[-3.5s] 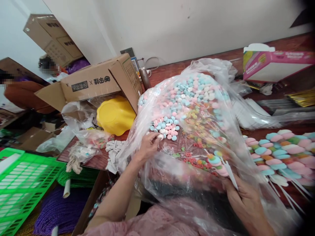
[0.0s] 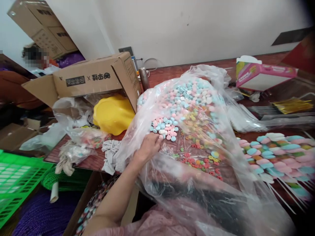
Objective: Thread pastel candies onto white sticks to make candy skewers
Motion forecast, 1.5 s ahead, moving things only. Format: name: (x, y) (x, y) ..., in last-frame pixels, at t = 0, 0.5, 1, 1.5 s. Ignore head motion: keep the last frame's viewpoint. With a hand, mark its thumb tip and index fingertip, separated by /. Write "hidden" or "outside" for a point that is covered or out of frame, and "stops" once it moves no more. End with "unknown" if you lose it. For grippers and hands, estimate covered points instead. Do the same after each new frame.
bunch of white sticks: hidden (233, 178) (233, 184) (213, 181)
round pale pink candy: (161, 136) (164, 140) (167, 146) (166, 144)
single white stick: hidden (222, 172) (209, 173) (195, 172)
left hand: (162, 139)/(162, 143) (161, 143)/(166, 142) (167, 148)/(170, 147) (165, 150)/(168, 148)

